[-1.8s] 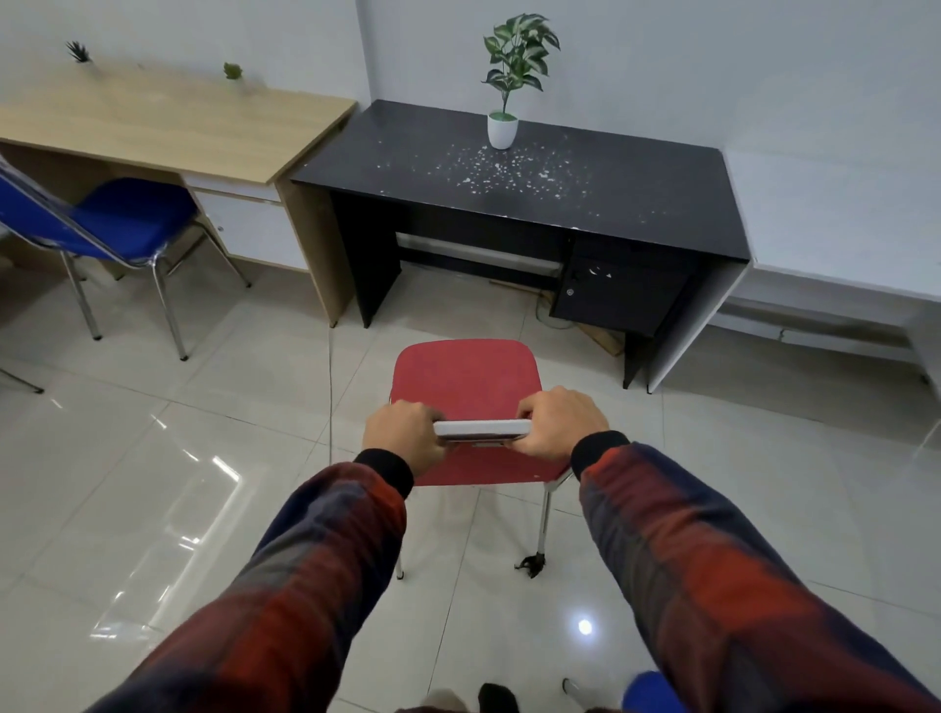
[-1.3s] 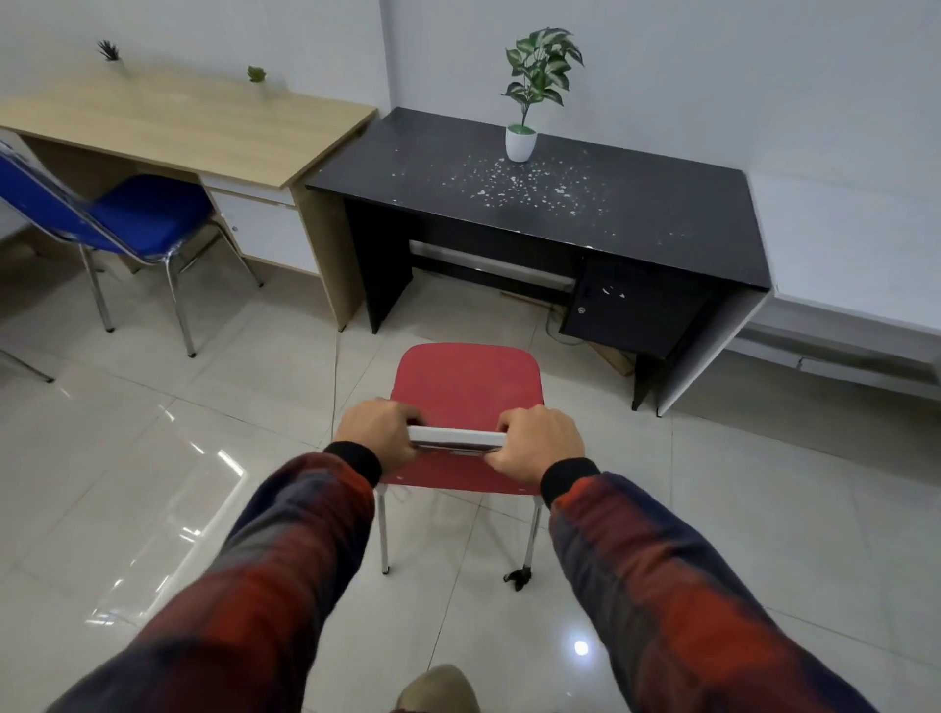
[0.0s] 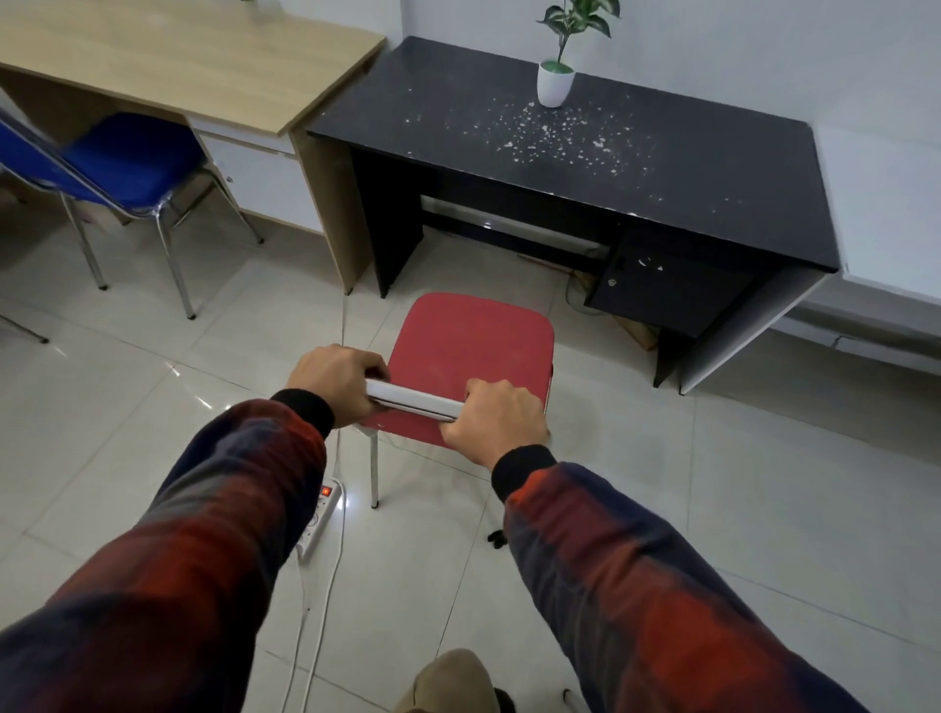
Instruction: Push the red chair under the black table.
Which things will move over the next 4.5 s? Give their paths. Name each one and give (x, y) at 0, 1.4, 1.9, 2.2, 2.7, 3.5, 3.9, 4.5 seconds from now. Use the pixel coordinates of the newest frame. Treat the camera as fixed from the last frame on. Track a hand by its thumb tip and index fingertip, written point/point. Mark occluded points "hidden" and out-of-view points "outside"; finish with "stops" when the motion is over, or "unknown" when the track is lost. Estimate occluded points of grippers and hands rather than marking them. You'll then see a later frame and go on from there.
red chair with chrome frame: (453, 379) (390, 274) (427, 256) (434, 240) (459, 226) (401, 190) (400, 173) (432, 178)
left hand: (387, 395)/(386, 379) (359, 289)/(355, 280) (428, 282)/(409, 275) (406, 265)/(387, 256) (440, 216)/(413, 247) (369, 179)/(353, 203) (387, 163)/(366, 183) (411, 201)/(417, 197)
right hand: (451, 412)/(472, 404) (394, 304)/(423, 309) (451, 287)/(477, 288) (412, 266)/(458, 276) (437, 249)/(484, 268) (366, 203)/(418, 232) (375, 180)/(425, 208) (425, 185)/(470, 210)

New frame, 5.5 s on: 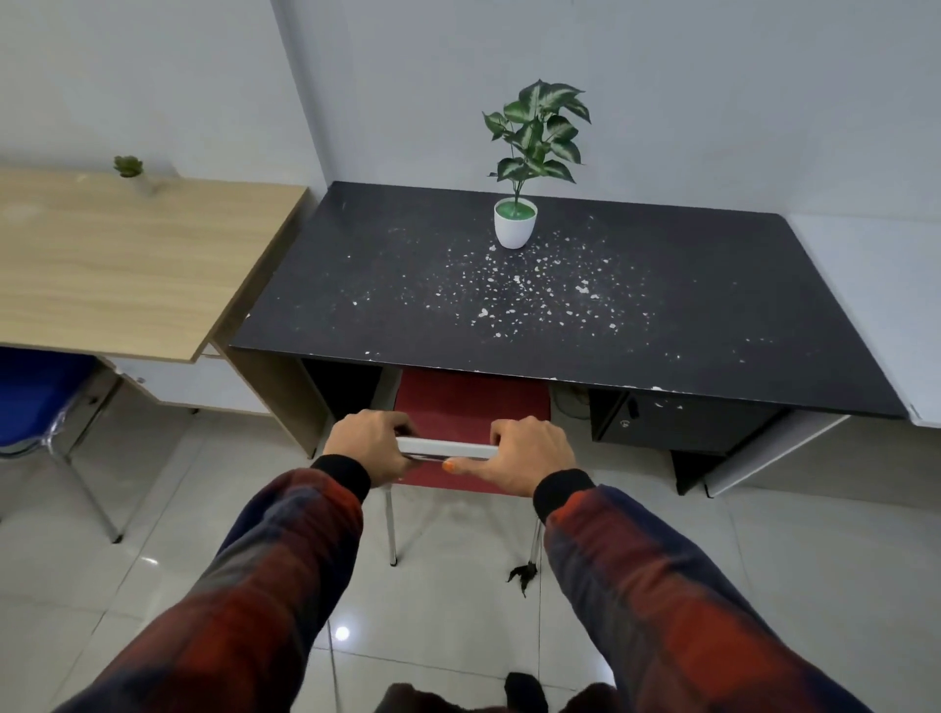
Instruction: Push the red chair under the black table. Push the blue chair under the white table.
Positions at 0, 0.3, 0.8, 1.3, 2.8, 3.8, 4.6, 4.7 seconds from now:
red chair with chrome frame: (463, 431) (464, 429) (456, 428) (455, 431) (455, 441) (451, 451) stops
left hand: (418, 455)/(414, 442) (417, 453)/(413, 440) (392, 447)/(392, 431) (388, 455)/(391, 446) (425, 511)/(383, 437) outside unknown
right hand: (447, 463)/(501, 455) (447, 464)/(491, 454) (415, 454)/(467, 454) (416, 463)/(461, 461) (488, 526)/(497, 445) outside unknown

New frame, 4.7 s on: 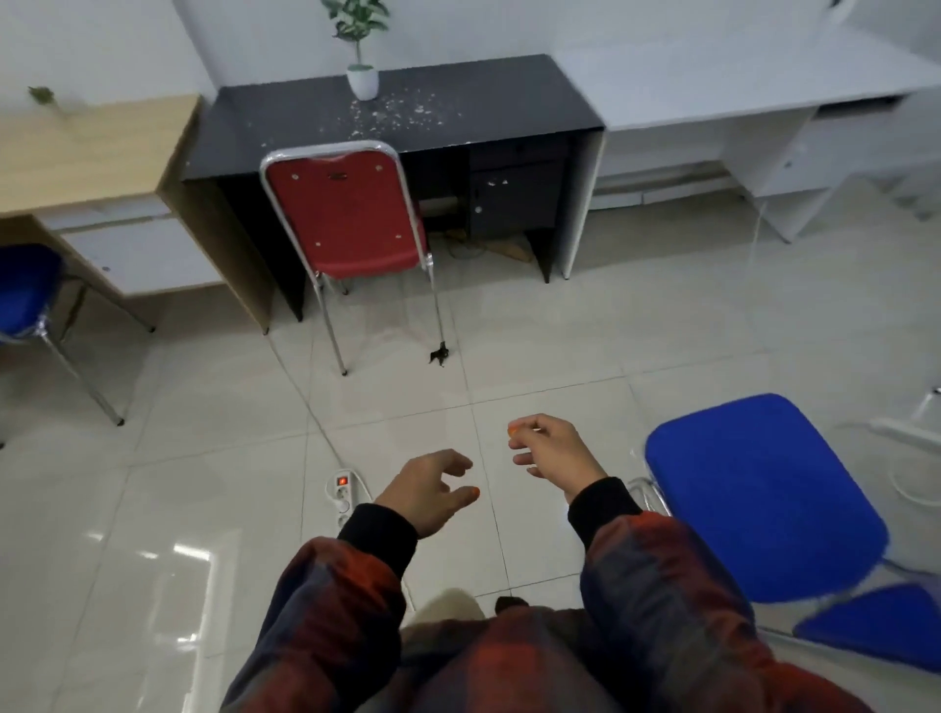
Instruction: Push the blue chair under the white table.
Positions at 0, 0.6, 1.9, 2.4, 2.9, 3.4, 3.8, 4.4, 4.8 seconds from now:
blue chair with chrome frame: (779, 515) (779, 515) (779, 515) outside outside outside outside (899, 427) (857, 440)
left hand: (475, 487)/(470, 462) outside/(517, 705) outside outside outside outside outside (901, 421)/(873, 444) (811, 430)/(792, 451)
right hand: (515, 432)/(508, 433) outside outside outside outside outside outside outside (901, 438)/(930, 474)

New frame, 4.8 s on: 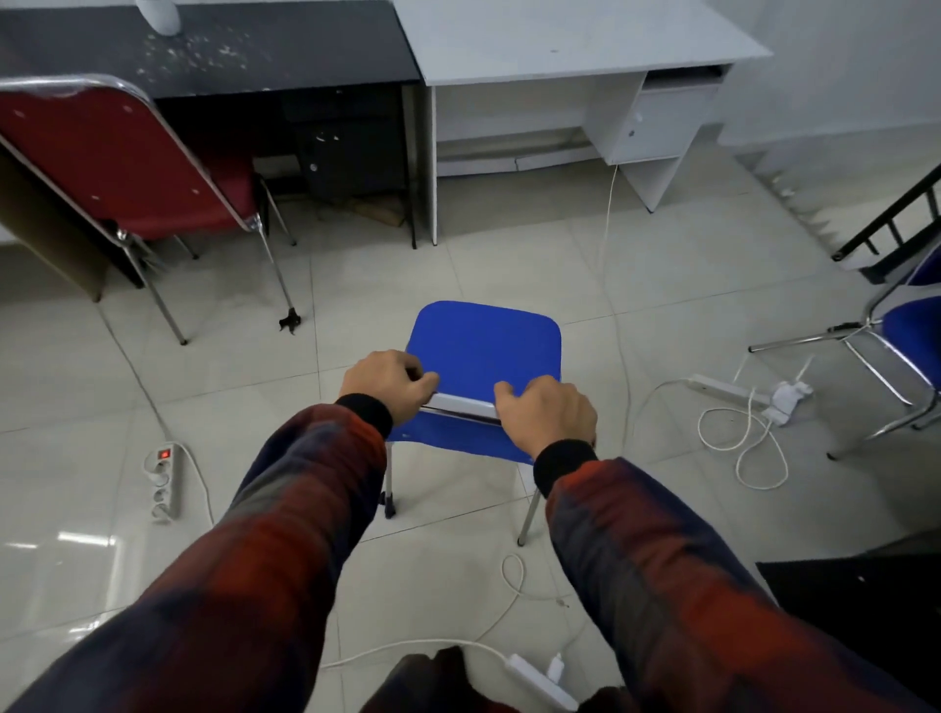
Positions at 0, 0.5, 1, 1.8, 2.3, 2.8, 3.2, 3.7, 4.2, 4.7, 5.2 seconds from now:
blue chair with chrome frame: (473, 385) (494, 345) (478, 258) (425, 216) (401, 195) (437, 166) (475, 161) (510, 178) (548, 180) (600, 156) (621, 155)
left hand: (431, 376)/(417, 397) (481, 337)/(466, 356) (459, 254)/(446, 273) (420, 221)/(407, 238) (393, 198)/(382, 212) (422, 171)/(410, 185) (459, 164)/(446, 177) (509, 190)/(494, 207) (536, 186)/(521, 206) (567, 163)/(557, 178) (571, 159)/(566, 176)
right hand: (511, 381)/(533, 414) (549, 345)/(565, 370) (522, 265)/(537, 291) (478, 244)/(487, 270) (447, 226)/(450, 247) (464, 187)/(474, 211) (505, 180)/(513, 207) (562, 204)/(566, 225) (588, 196)/(593, 217) (619, 168)/(628, 190) (624, 161)/(637, 184)

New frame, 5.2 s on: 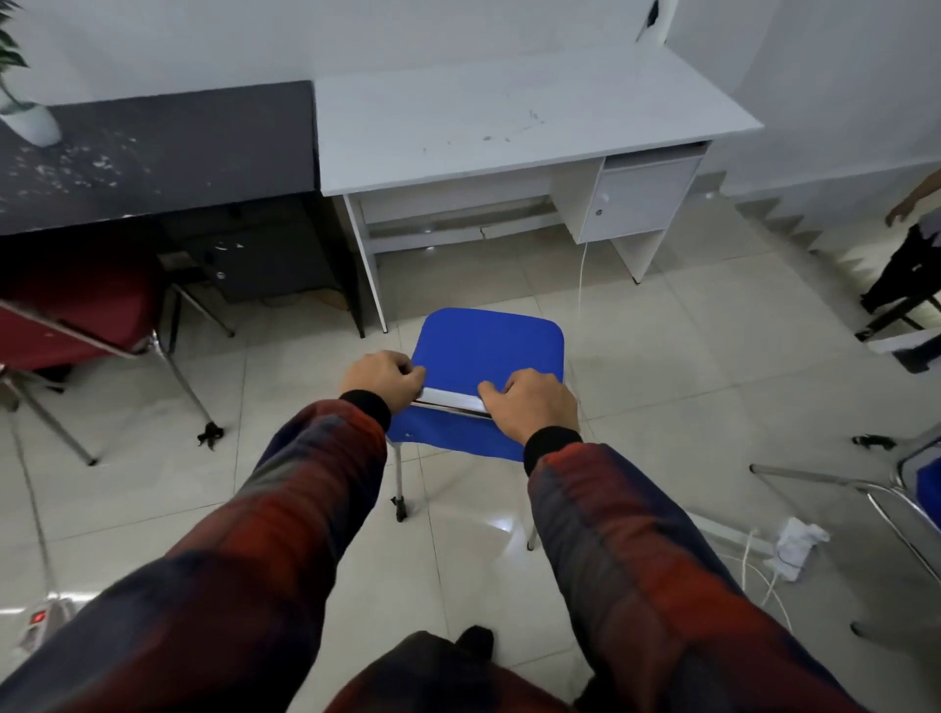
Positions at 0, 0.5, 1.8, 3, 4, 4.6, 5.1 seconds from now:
blue chair with chrome frame: (473, 385) (555, 379) (633, 356) (605, 313) (582, 262) (630, 248) (615, 226)
left hand: (419, 372)/(413, 394) (530, 379)/(524, 398) (609, 360)/(603, 376) (600, 310)/(593, 326) (553, 258)/(545, 275) (620, 244)/(610, 264) (601, 225)/(595, 243)
right hand: (489, 379)/(513, 407) (603, 367)/(620, 386) (673, 338)/(689, 354) (658, 294)/(667, 310) (608, 249)/(623, 267) (660, 228)/(670, 243) (642, 210)/(653, 223)

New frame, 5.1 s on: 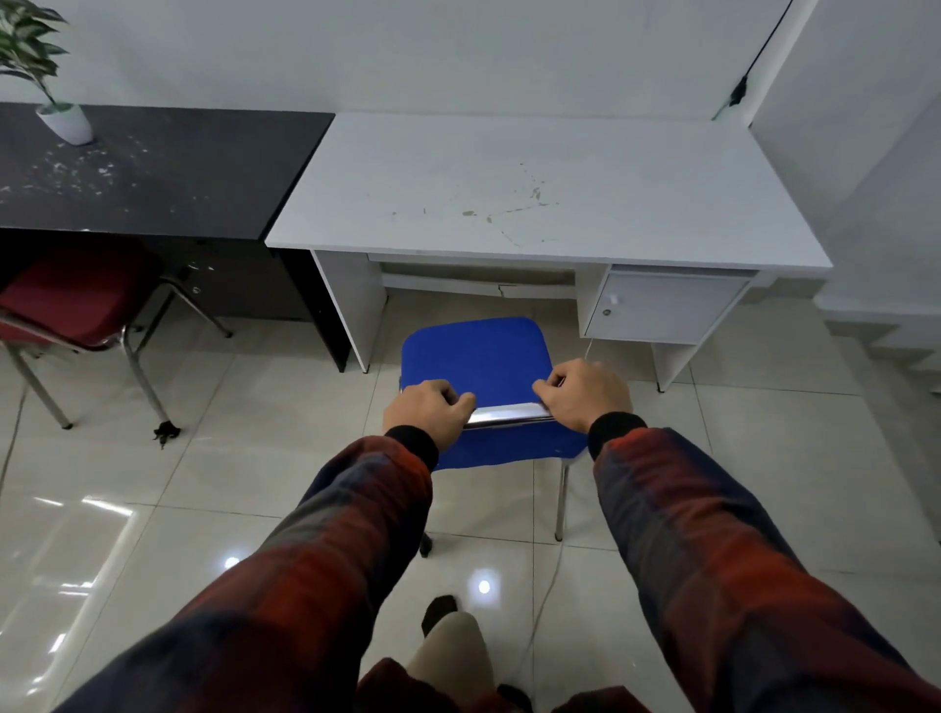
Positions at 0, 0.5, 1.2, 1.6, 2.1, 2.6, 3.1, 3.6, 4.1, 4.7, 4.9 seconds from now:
blue chair with chrome frame: (490, 394) (449, 342) (465, 285) (487, 272) (495, 272) (488, 259) (460, 267) (464, 277) (459, 269) (452, 265) (451, 265)
left hand: (465, 392)/(455, 411) (419, 338)/(407, 354) (440, 281)/(432, 295) (463, 267)/(455, 284) (462, 268)/(455, 283) (463, 239)/(453, 257) (428, 253)/(413, 265) (433, 273)/(417, 287) (426, 261)/(417, 274) (418, 255)/(410, 264) (414, 254)/(408, 263)
right hand: (537, 380)/(549, 400) (487, 337)/(499, 360) (499, 277)/(513, 297) (522, 257)/(535, 273) (520, 256)/(534, 272) (527, 234)/(534, 250) (497, 250)/(507, 271) (490, 273)/(510, 295) (491, 260)/(509, 280) (484, 253)/(498, 272) (482, 253)/(496, 272)

